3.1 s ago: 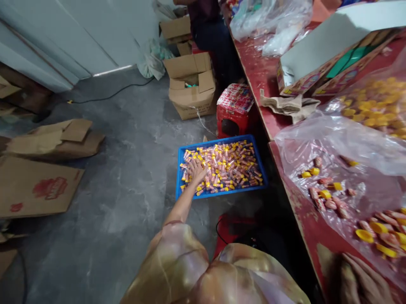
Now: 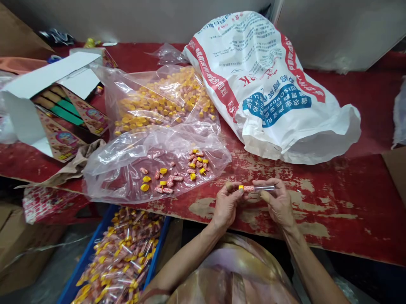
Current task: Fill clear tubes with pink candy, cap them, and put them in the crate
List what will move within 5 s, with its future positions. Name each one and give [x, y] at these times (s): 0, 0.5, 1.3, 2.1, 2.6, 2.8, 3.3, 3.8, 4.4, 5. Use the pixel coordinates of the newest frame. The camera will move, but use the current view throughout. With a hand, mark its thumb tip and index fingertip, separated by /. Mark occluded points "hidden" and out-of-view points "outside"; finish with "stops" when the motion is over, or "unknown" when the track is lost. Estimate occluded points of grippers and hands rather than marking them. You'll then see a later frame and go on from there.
pink candy with yellow cap: [246, 187] [245, 192] [239, 185] stops
clear tube: [264, 187] [249, 195] [243, 185] stops
pink candy with yellow cap: hidden hidden hidden hidden [177, 168] [199, 174] [237, 189] hidden hidden [236, 174]
clear tube: hidden hidden hidden hidden hidden [287, 172] [248, 195] hidden hidden [240, 178]
left hand: [245, 190]/[240, 186] [245, 197]/[247, 190] [162, 156]/[164, 156] [160, 136]/[163, 138] [174, 167]/[172, 162] [198, 176]/[194, 169] [236, 190]/[235, 184] [233, 192]/[229, 202] [194, 149]/[196, 149] [199, 113]/[201, 114]
right hand: [262, 191]/[268, 184] [248, 195]/[246, 191] [246, 187]/[243, 183] unknown

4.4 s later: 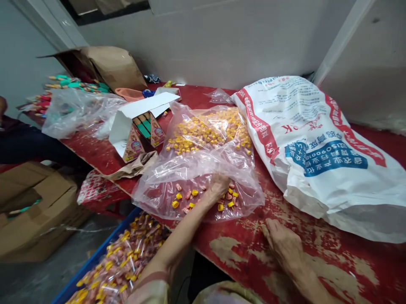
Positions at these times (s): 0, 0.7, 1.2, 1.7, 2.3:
clear tube: hidden hidden hidden [347, 230] [296, 238]
left hand: [228, 179]/[231, 180] [239, 147]/[240, 148] [233, 159]/[232, 159] [218, 181]/[215, 180] [268, 230]/[260, 222]
right hand: [265, 225]/[265, 224] [364, 215]/[362, 211] unknown

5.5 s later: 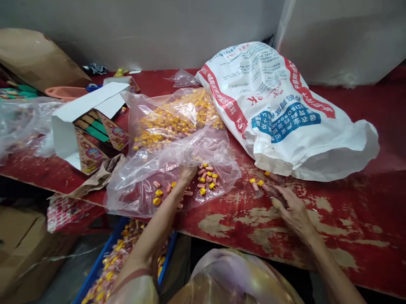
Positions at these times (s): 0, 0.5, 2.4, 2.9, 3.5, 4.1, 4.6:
pink candy with yellow cap: hidden [225, 203] [241, 197] stops
clear tube: hidden [239, 203] [247, 199] stops
pink candy with yellow cap: hidden hidden hidden hidden [170, 172] [232, 210] [239, 213]
clear tube: hidden hidden hidden hidden [300, 187] [246, 211] [246, 216]
right hand: [275, 199]/[273, 188] [242, 208]/[238, 201] unknown

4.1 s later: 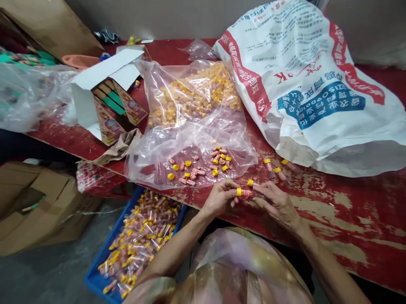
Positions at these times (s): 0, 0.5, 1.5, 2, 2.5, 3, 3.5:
clear tube: [258, 195] [255, 200] [253, 192] [252, 188] stops
clear tube: hidden hidden hidden hidden hidden [279, 187] [295, 191]
left hand: [242, 191]/[238, 189] [244, 201]/[251, 198] [191, 139]/[189, 138] unknown
right hand: [259, 197]/[251, 189] [250, 200]/[250, 199] [246, 193]/[240, 184] unknown

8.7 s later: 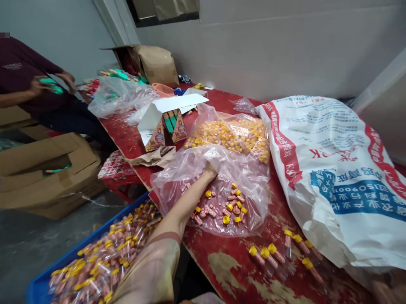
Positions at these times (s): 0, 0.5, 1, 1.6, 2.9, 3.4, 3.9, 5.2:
pink candy with yellow cap: hidden hidden [214, 196] [282, 279] [314, 269] stops
clear tube: hidden hidden outside [297, 299] [323, 278] stops
pink candy with yellow cap: hidden hidden hidden hidden hidden hidden [203, 182] [287, 293]

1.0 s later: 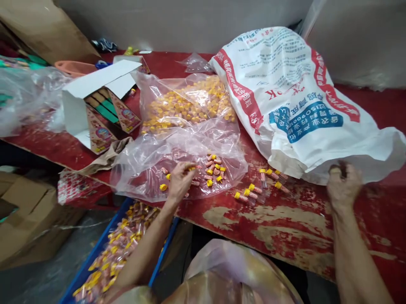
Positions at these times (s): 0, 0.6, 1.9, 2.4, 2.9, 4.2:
pink candy with yellow cap: [191, 170] [261, 204] [282, 188] stops
clear tube: [343, 171] [269, 211] [288, 191] stops
pink candy with yellow cap: hidden hidden hidden hidden [172, 161] [261, 211]
left hand: [196, 170]/[198, 166] [258, 208]/[263, 202] unknown
right hand: [333, 167]/[336, 162] [266, 214]/[261, 203] unknown

